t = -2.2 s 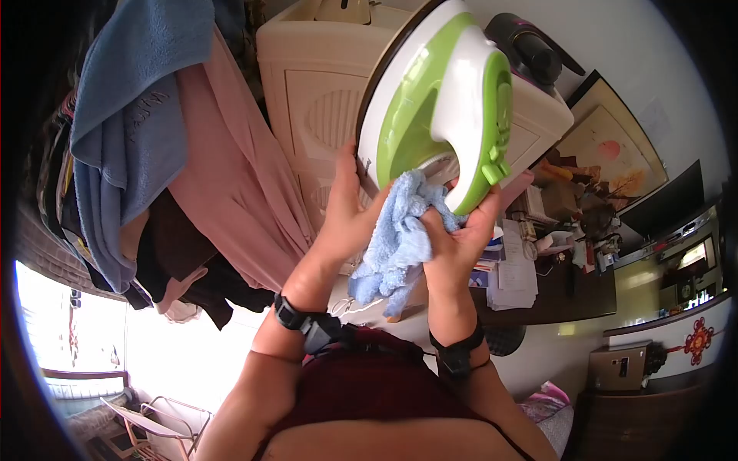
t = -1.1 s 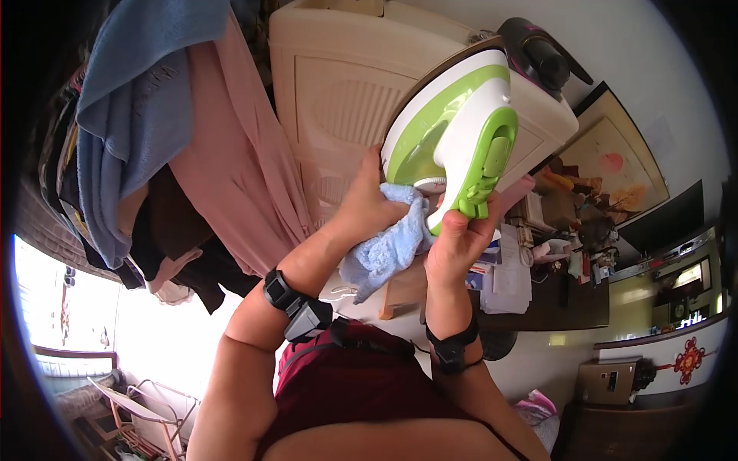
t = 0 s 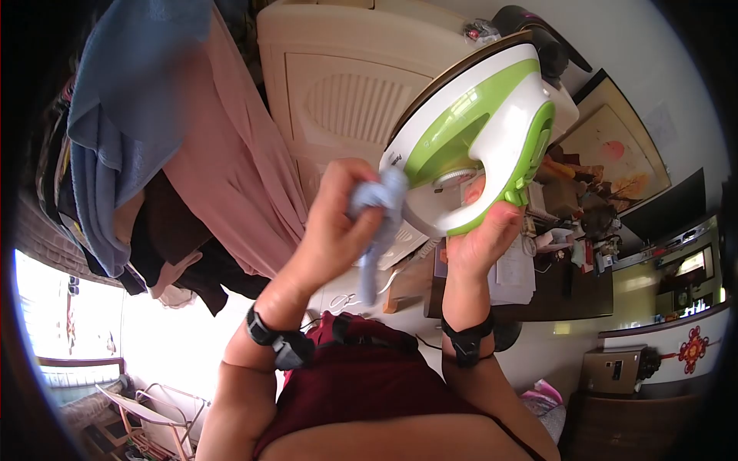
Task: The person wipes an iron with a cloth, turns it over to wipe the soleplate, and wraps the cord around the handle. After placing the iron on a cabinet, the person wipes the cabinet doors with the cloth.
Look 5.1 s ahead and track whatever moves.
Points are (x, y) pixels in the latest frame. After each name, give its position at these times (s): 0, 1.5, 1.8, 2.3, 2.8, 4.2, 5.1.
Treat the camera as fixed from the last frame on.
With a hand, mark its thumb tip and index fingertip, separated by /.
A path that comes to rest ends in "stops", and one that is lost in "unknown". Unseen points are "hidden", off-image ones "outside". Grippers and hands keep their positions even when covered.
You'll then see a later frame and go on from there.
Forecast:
green and white iron: (470, 138) (457, 127) (459, 121) (460, 115) (442, 110) (469, 130) (475, 140)
small light blue cloth: (381, 219) (395, 180) (329, 178) (427, 166) (418, 164) (400, 215) (373, 199)
left hand: (374, 212)/(373, 177) (413, 185)/(399, 163) (422, 189)/(439, 160) (444, 162)/(392, 73) (437, 167)/(385, 75) (395, 212)/(392, 195) (364, 166)/(362, 157)
right hand: (506, 214)/(496, 172) (498, 184)/(480, 163) (494, 181)/(481, 158) (470, 190)/(478, 161) (465, 182)/(469, 153) (542, 190)/(509, 146) (556, 195)/(509, 137)

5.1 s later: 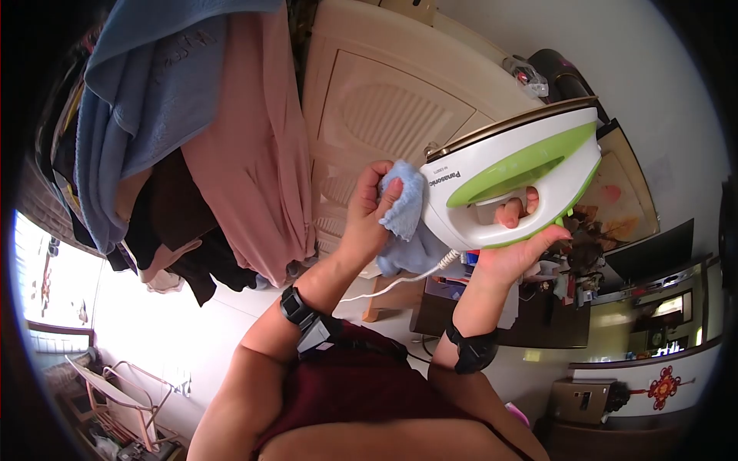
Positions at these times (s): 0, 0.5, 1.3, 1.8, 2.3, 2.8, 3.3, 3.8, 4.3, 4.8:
green and white iron: (510, 179) (515, 177) (504, 168) (498, 168) (489, 169) (476, 184) (498, 173) (507, 170) (515, 183) (516, 190)
small light blue cloth: (404, 217) (421, 197) (421, 185) (417, 166) (425, 151) (447, 151) (410, 194) (415, 233) (415, 218) (420, 222)
left hand: (401, 183)/(399, 174) (426, 193)/(420, 153) (429, 186)/(415, 154) (430, 166)/(421, 144) (429, 151)/(420, 138) (460, 128)/(447, 101) (423, 173)/(425, 140) (435, 219)/(421, 180) (423, 191)/(419, 165) (430, 206)/(426, 168)
right hand: (573, 241)/(538, 181) (574, 249)/(541, 181) (564, 239)/(522, 175) (551, 248)/(510, 185) (527, 258)/(503, 187) (500, 257)/(476, 211) (546, 242)/(516, 186) (571, 233)/(532, 195) (569, 261)/(521, 224) (572, 263)/(526, 228)

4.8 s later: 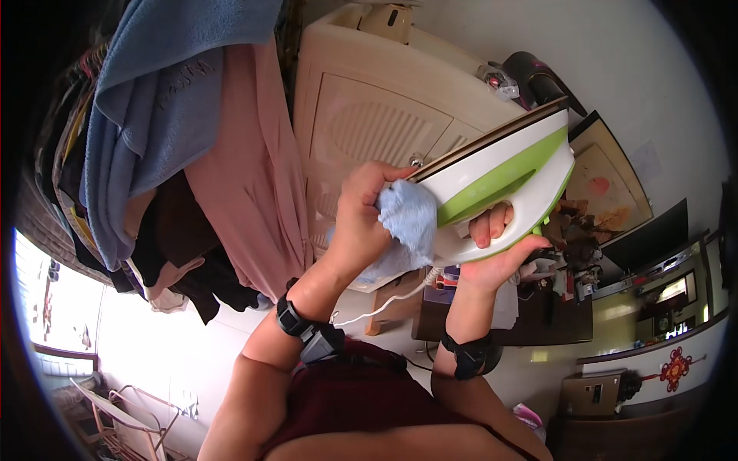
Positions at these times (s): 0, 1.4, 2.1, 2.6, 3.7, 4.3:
green and white iron: (494, 187) (491, 196) (479, 196) (481, 199) stops
small light blue cloth: (406, 225) (401, 280) (382, 251) (379, 260) (419, 271) (391, 255)
left hand: (414, 209)/(408, 175) (422, 243)/(406, 183) (378, 211)/(390, 205) (402, 227)/(393, 183) (422, 249)/(402, 179) (380, 192)/(387, 182)

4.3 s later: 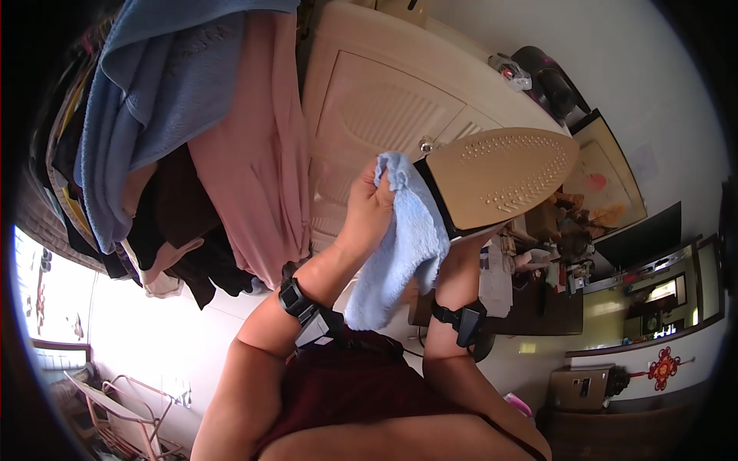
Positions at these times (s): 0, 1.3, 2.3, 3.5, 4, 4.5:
green and white iron: (496, 182) (491, 182) (516, 209) (501, 214) (494, 200) (485, 201)
small light blue cloth: (404, 236) (435, 242) (390, 207) (469, 246) (484, 257) (476, 261)
left hand: (394, 172)/(401, 162) (459, 232)/(426, 147) (432, 144)/(441, 131) (504, 224)/(470, 122) (495, 216)/(472, 124) (498, 239)/(474, 125)
right hand: (479, 179)/(475, 160) (450, 220)/(447, 197) (534, 219)/(516, 186) (528, 244)/(509, 234) (509, 243)/(506, 239) (499, 238)/(496, 234)

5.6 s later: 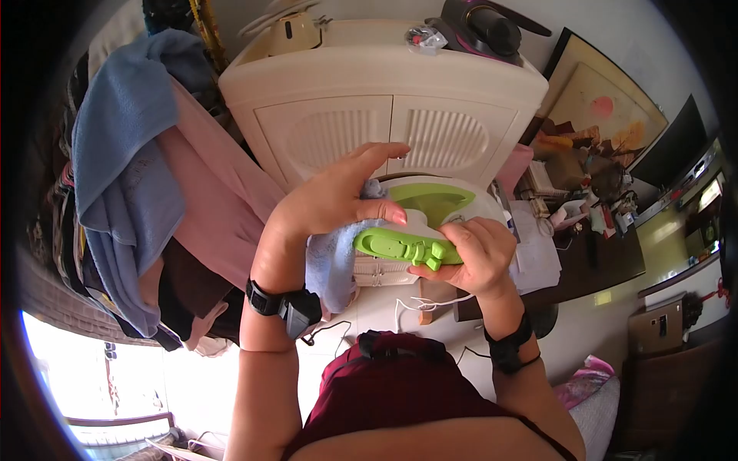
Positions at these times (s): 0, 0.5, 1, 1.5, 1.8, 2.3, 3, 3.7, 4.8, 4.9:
green and white iron: (427, 217) (421, 197) (401, 206) (387, 254) (364, 296) (350, 335) (361, 331) (370, 321) (363, 261) (357, 244)
small light blue cloth: (332, 254) (385, 263) (389, 294) (389, 294) (389, 294) (389, 294) (391, 296) (391, 302) (397, 225) (393, 238)
left hand: (402, 220)/(399, 147) (393, 234)/(365, 196) (371, 242)/(373, 238) (421, 294)/(422, 275) (370, 311)/(375, 302) (357, 342)/(362, 339) (358, 333)/(362, 333) (371, 322)/(375, 325) (375, 301)/(368, 291) (371, 291)/(364, 282)
right hand: (412, 266)/(449, 230) (437, 247)/(478, 215) (422, 245)/(457, 217) (404, 285)/(418, 260) (381, 331)/(373, 306) (368, 335)/(368, 336) (386, 314)/(387, 311) (404, 301)/(402, 296) (406, 235)/(405, 202) (395, 254)/(403, 213)

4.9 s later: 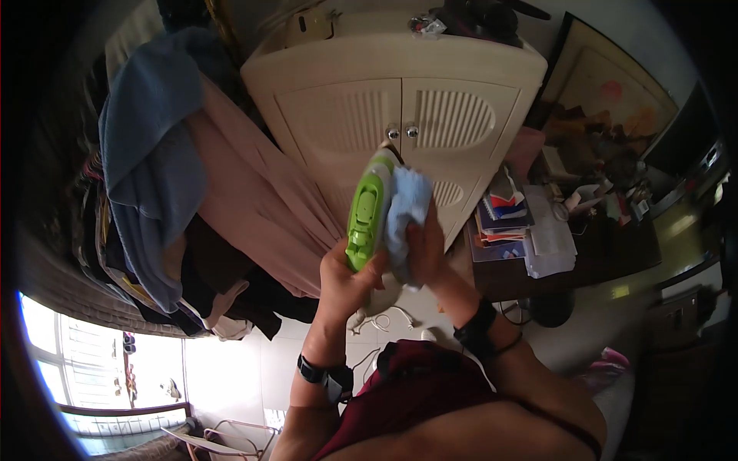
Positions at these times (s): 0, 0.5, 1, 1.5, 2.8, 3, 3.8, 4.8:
green and white iron: (372, 213) (382, 196) (372, 217) (380, 243) (413, 253) (411, 255) (418, 258) (415, 260)
small light blue cloth: (407, 213) (429, 172) (418, 206) (432, 217) (455, 219) (453, 227) (464, 245) (479, 260)
left hand: (385, 257)/(379, 250) (400, 249)/(387, 237) (410, 270)/(383, 258) (423, 279)/(396, 277) (447, 295)/(420, 292) (445, 296)/(419, 293) (440, 302)/(420, 297) (430, 309)/(411, 298)
right hand: (408, 223)/(415, 186) (444, 166)/(426, 148) (390, 265)/(423, 213) (411, 278)/(436, 224) (453, 231)/(474, 215) (450, 240)/(476, 226) (481, 262)/(477, 244) (526, 242)/(513, 220)

